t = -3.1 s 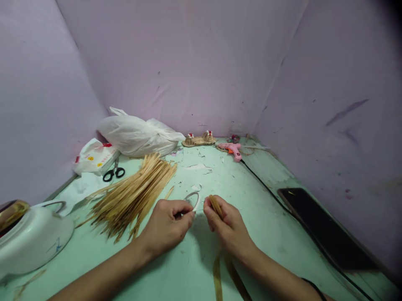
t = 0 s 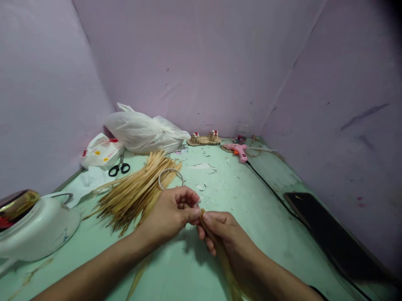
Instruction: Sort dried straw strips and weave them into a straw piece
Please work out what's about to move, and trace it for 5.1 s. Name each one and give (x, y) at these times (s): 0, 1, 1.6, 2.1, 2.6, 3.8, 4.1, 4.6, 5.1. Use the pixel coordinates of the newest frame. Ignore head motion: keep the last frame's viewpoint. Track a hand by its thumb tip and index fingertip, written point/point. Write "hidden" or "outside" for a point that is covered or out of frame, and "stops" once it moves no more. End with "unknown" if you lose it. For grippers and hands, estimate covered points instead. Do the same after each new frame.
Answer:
small bunch of dried straw strips: (223, 257) (231, 269) (244, 277) (238, 268) (238, 275) (238, 274) (235, 268) (234, 266) (235, 283)
small piece of white tape: (198, 201) (201, 215) (199, 213) (204, 214) hidden hidden (209, 212) (211, 203) (202, 219)
left hand: (203, 212)/(198, 205) (207, 222)/(197, 219) (205, 216)/(197, 218) (207, 212)/(201, 218) (205, 198)/(199, 203) (209, 216)/(201, 223) (208, 215)/(205, 223) (200, 201)/(196, 198) (207, 212)/(203, 219)
right hand: (203, 212)/(197, 232) (207, 225)/(196, 236) (199, 222)/(200, 234) (210, 211)/(209, 222) (201, 220)/(196, 222) (208, 216)/(205, 222) (209, 211)/(210, 221) (219, 205)/(218, 209) (210, 226)/(203, 224)

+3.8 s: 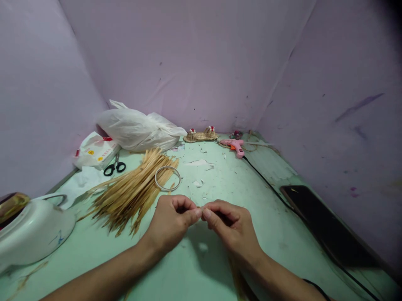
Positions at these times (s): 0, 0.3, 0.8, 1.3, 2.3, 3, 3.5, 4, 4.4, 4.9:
small bunch of dried straw strips: (234, 268) (231, 262) (230, 260) (231, 277) (212, 212) (262, 244) (237, 266) (233, 270) (233, 262) (235, 267)
small piece of white tape: hidden (205, 208) (208, 199) (198, 215) (202, 206) (201, 208) (201, 222) (201, 210) hidden hidden
left hand: (205, 212)/(197, 219) (204, 211)/(201, 219) (196, 197)/(192, 195) (203, 208)/(200, 215) (198, 195)/(196, 213) (202, 210)/(200, 217) (198, 214)/(199, 223) (203, 194)/(199, 214) (197, 215)/(201, 222) (195, 219)/(194, 225)
right hand: (204, 212)/(201, 218) (205, 207)/(206, 217) (215, 200)/(214, 205) (206, 222)/(200, 220) (210, 212)/(204, 212) (207, 210)/(205, 216) (199, 218)/(203, 231) (207, 215)/(205, 222) (202, 211)/(207, 221) (201, 215)/(200, 231)

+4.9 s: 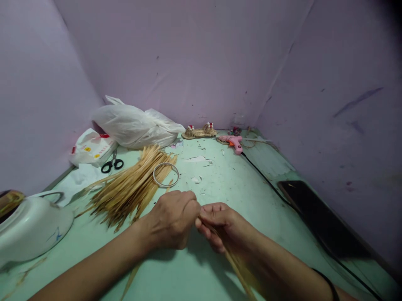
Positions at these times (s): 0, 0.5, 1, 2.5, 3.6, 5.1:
small bunch of dried straw strips: (232, 260) (235, 253) (231, 252) (208, 233) (191, 222) (192, 252)
left hand: (193, 214)/(192, 221) (191, 202)/(200, 199) (191, 206)/(194, 214) (190, 186)/(191, 196) (201, 196)/(193, 214) (200, 204)/(198, 210)
right hand: (198, 210)/(198, 226) (199, 205)/(200, 214) (195, 212)/(193, 218) (191, 202)/(190, 213) (195, 198)/(200, 209) (209, 189)/(202, 200)

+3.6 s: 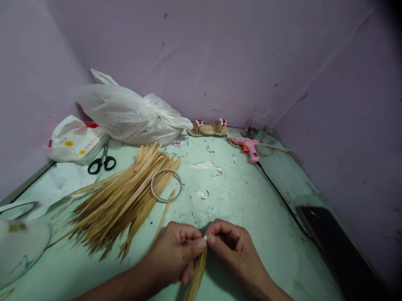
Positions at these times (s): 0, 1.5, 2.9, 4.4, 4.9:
small bunch of dried straw strips: (197, 273) outside outside outside outside
small piece of white tape: (205, 238) hidden (205, 248) (206, 248) hidden
left hand: (213, 236)/(199, 255) (211, 247)/(206, 247) (211, 253)/(204, 256) (209, 254)/(203, 256) (212, 258)/(204, 253)
right hand: (203, 236)/(207, 244) (223, 226)/(211, 233) (207, 252)/(204, 253) (210, 253)/(207, 254) (209, 255)/(202, 254)

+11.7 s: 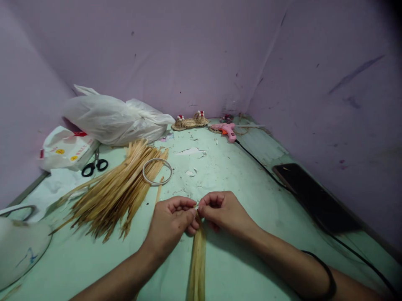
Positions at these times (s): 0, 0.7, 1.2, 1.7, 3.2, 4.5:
small bunch of dried straw strips: (198, 255) (191, 253) (187, 252) (184, 263) (188, 265) (188, 254)
small piece of white tape: (197, 207) (197, 206) (196, 206) (200, 216) (210, 190) hidden
left hand: (200, 210)/(196, 208) (198, 205)/(195, 208) (197, 213)/(193, 217) (201, 226)/(197, 229) (205, 230)/(200, 233) (200, 210)/(197, 220)
right hand: (201, 212)/(200, 214) (200, 209)/(201, 210) (198, 207)/(199, 209) (202, 215)/(203, 217) (214, 190)/(215, 194) (199, 207)/(201, 207)

